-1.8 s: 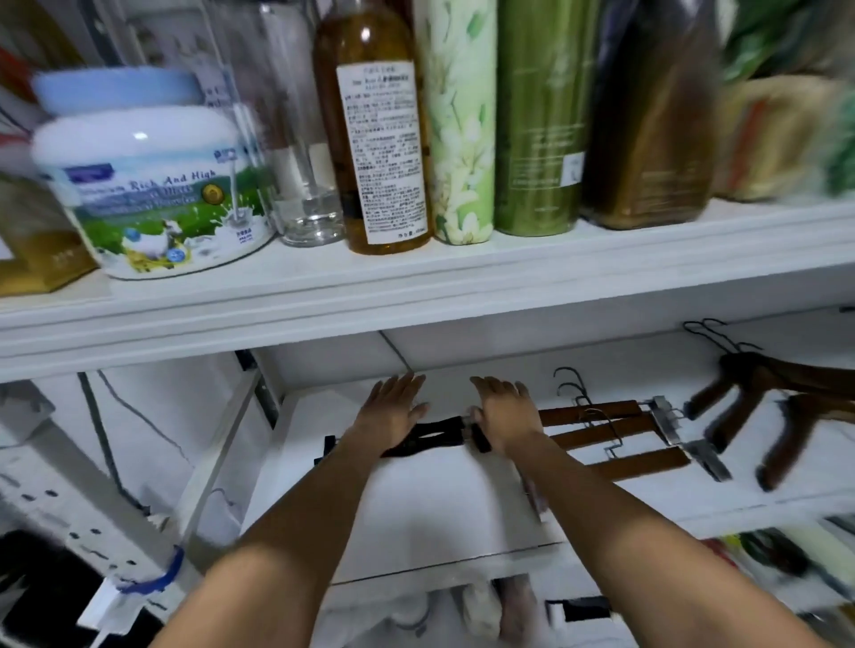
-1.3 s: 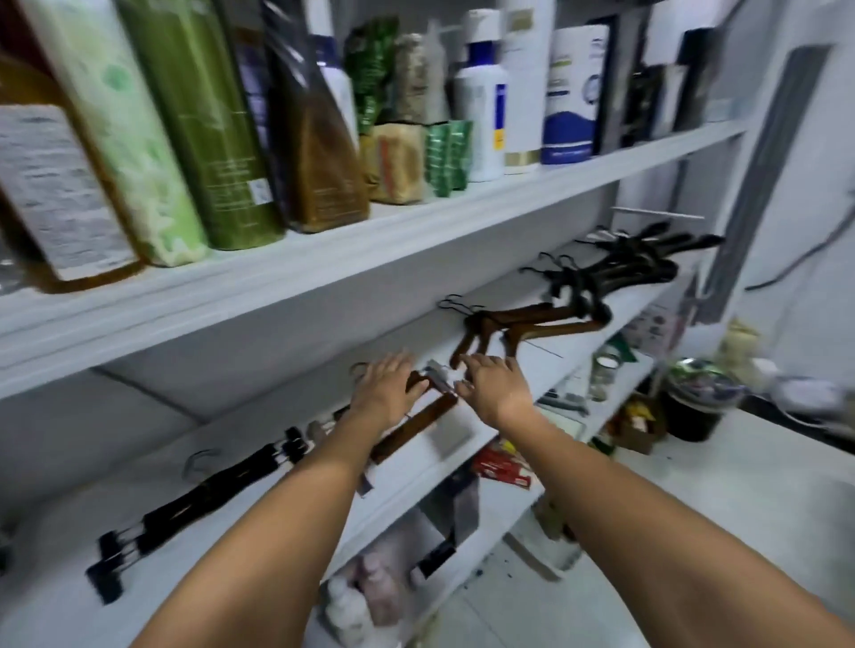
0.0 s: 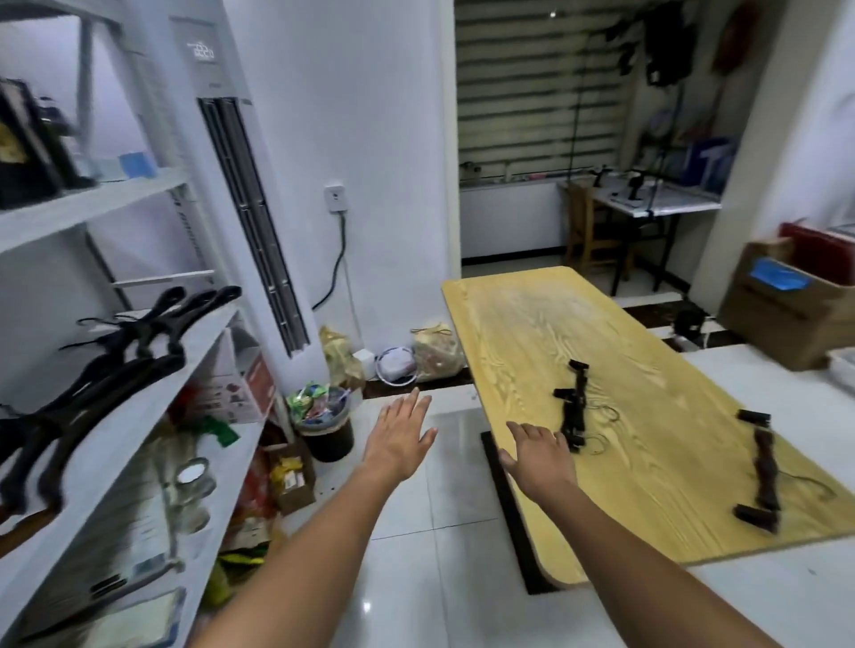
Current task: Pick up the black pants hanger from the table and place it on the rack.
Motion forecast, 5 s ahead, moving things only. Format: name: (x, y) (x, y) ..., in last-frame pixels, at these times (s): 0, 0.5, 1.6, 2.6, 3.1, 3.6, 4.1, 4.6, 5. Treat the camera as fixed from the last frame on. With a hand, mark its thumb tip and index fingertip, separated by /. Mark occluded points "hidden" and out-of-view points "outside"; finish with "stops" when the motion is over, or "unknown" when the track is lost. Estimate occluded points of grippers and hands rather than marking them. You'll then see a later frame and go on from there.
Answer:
black pants hanger with clips: (578, 399) (578, 399) (588, 397) (633, 396) (634, 379) (573, 331) (421, 341) (127, 540) outside
black pants hanger with clips: (570, 428) (570, 428) (570, 428) (579, 441) (576, 432) (533, 381) (389, 402) outside hidden
left hand: (435, 422)/(426, 389) (541, 390)/(543, 370) (556, 388)/(566, 382) (544, 434)/(568, 433) (566, 424)/(572, 423) (520, 383)/(519, 378) (377, 415)/(371, 398) outside unknown
right hand: (501, 446)/(510, 418) (598, 425)/(611, 413) (589, 408)/(596, 410) (630, 399)/(645, 406) (631, 380)/(645, 388) (567, 329)/(583, 333) (420, 343)/(434, 339) (115, 554)/(156, 521) outside

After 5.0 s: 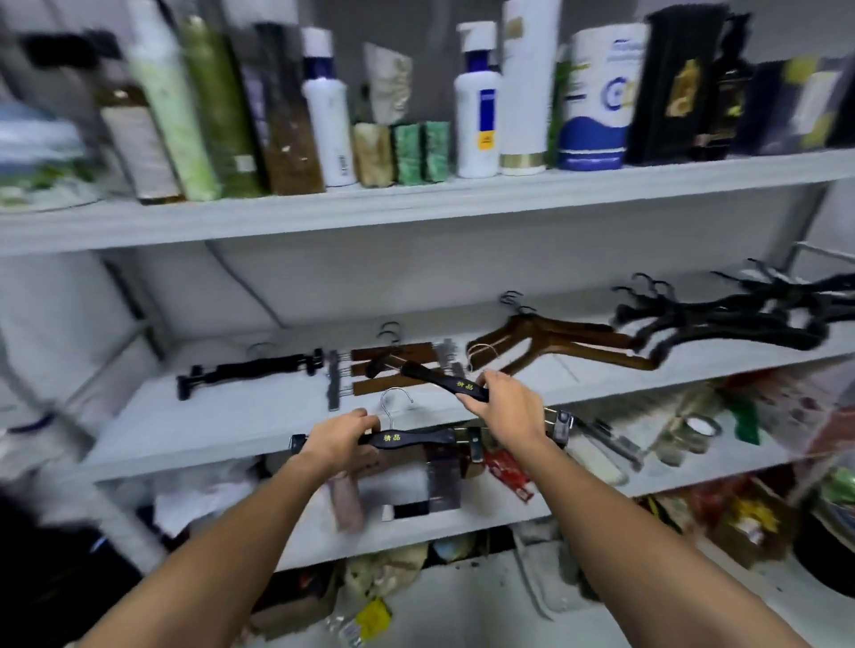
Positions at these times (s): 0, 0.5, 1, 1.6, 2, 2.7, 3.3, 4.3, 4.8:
black pants hanger with clips: (466, 387) (305, 372) (277, 335) (268, 335) (247, 344) (211, 377) (211, 377) (196, 373) hidden
black pants hanger with clips: (390, 438) (244, 445) (222, 391) (224, 377) (194, 377) (194, 377) (194, 377) hidden hidden
left hand: (377, 446)/(376, 427) (234, 459)/(232, 445) (214, 404)/(216, 395) (227, 390)/(233, 379) (211, 353)/(216, 358) (210, 406)/(213, 385) (208, 406)/(213, 384) (382, 336)/(397, 311) (666, 400)/(683, 366)
right hand: (458, 389)/(481, 385) (309, 381)/(331, 375) (281, 345)/(301, 343) (281, 348)/(300, 347) (264, 361)/(284, 356) (233, 405)/(249, 383) (221, 393)/(257, 380) (417, 344)/(439, 330) (712, 446)/(754, 434)

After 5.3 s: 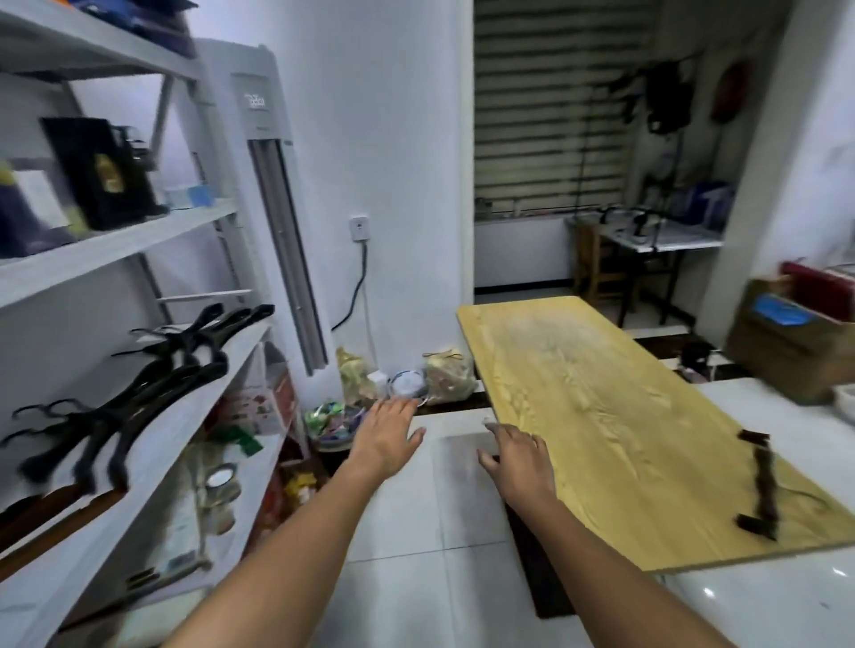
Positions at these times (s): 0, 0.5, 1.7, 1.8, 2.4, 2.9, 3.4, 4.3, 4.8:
black pants hanger with clips: (765, 484) (765, 484) (765, 484) (765, 484) (759, 485) (733, 484) (678, 434) (490, 331) (317, 387)
left hand: (424, 423)/(415, 394) (528, 382)/(530, 363) (764, 449)/(791, 447) (771, 464)/(803, 461) (749, 472)/(775, 473) (724, 476)/(747, 475) (671, 430)/(678, 424) (490, 346)/(488, 338) (337, 397)/(333, 394)
right hand: (482, 447)/(487, 421) (603, 410)/(613, 394) (809, 458)/(827, 456) (813, 463)/(831, 461) (815, 450)/(825, 464) (797, 462)/(810, 461) (768, 404)/(778, 400) (561, 321)/(563, 312) (381, 372)/(382, 367)

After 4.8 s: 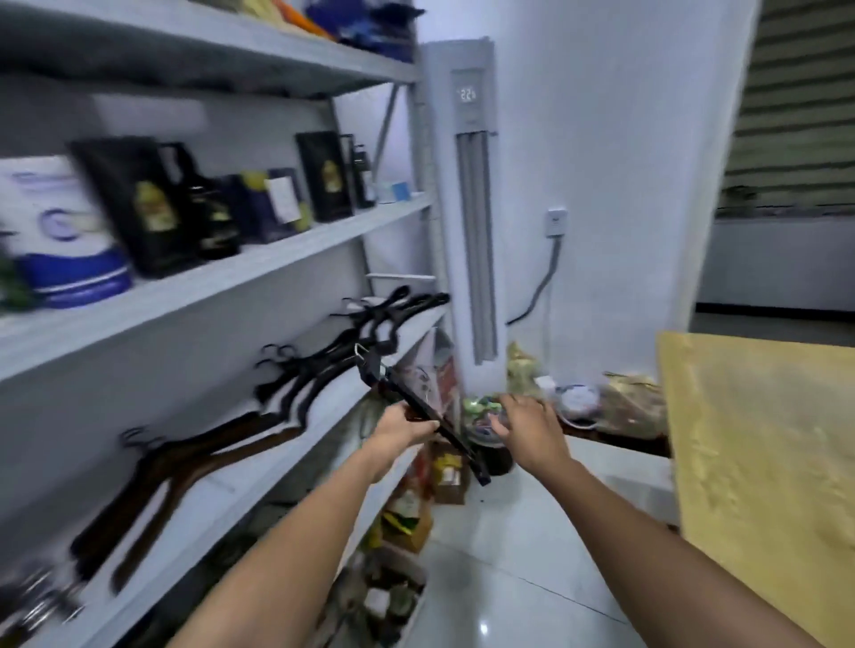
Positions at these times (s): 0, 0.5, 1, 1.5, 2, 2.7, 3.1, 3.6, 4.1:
black pants hanger with clips: (419, 410) (72, 570) outside outside hidden outside outside outside outside
left hand: (437, 426)/(435, 421) (98, 591)/(103, 559) outside outside unknown
right hand: (491, 412)/(496, 403) (135, 559)/(147, 513) outside outside outside outside outside outside outside

